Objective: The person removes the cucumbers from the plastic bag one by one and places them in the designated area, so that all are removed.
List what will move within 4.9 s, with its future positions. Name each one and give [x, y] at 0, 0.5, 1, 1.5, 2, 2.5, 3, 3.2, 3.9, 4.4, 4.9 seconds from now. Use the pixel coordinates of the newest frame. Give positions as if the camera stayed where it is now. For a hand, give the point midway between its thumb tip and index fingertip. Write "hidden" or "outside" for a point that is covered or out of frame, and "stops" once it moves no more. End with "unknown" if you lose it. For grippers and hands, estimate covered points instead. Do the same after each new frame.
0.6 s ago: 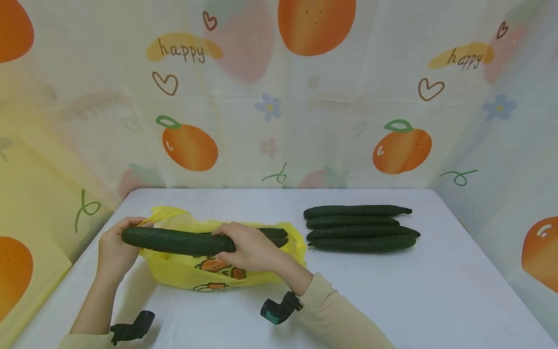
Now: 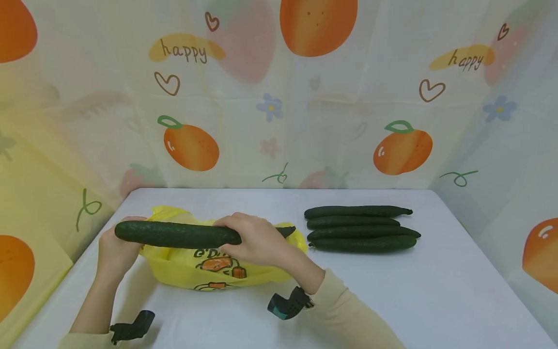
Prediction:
dark green cucumber: [202, 236] [225, 233] [258, 225] [296, 220] [333, 221] [358, 228] [371, 246] [372, 252] [372, 260] stops
right hand: [213, 238] [235, 234] [263, 227] [295, 223] [330, 223] [354, 230] [365, 247] [367, 254] [367, 261] stops

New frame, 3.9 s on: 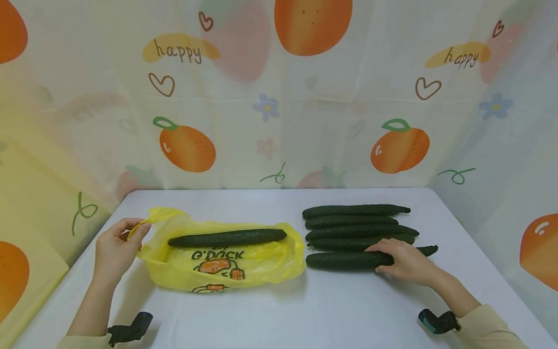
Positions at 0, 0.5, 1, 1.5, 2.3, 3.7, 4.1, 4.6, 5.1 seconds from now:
right hand: [365, 260] [366, 260] [366, 259] [366, 256] [352, 241] [274, 225] [243, 229] [220, 225] [216, 227]

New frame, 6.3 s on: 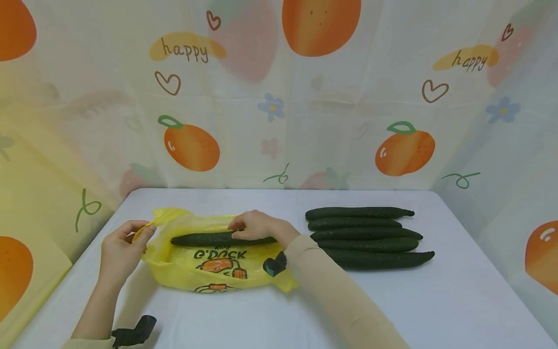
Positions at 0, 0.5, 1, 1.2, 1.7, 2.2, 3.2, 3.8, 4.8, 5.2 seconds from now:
dark green cucumber: [229, 238] [230, 239] [231, 238] [230, 239] [228, 235] [221, 236] [192, 238] [195, 235] [271, 228] [301, 235]
right hand: [225, 233] [224, 234] [223, 237] [224, 238] [223, 234] [221, 234] [203, 237] [207, 233] [272, 227] [299, 235]

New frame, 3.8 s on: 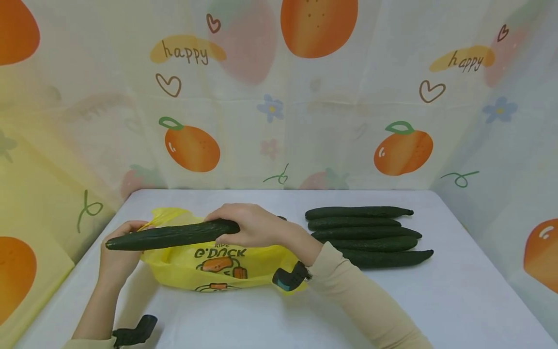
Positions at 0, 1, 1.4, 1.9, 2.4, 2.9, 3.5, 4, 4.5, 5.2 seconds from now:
dark green cucumber: [196, 233] [270, 226] [299, 233] [335, 239] [363, 254] [382, 263] [383, 272] stops
right hand: [207, 232] [271, 226] [299, 233] [332, 242] [356, 255] [375, 265] [375, 273] stops

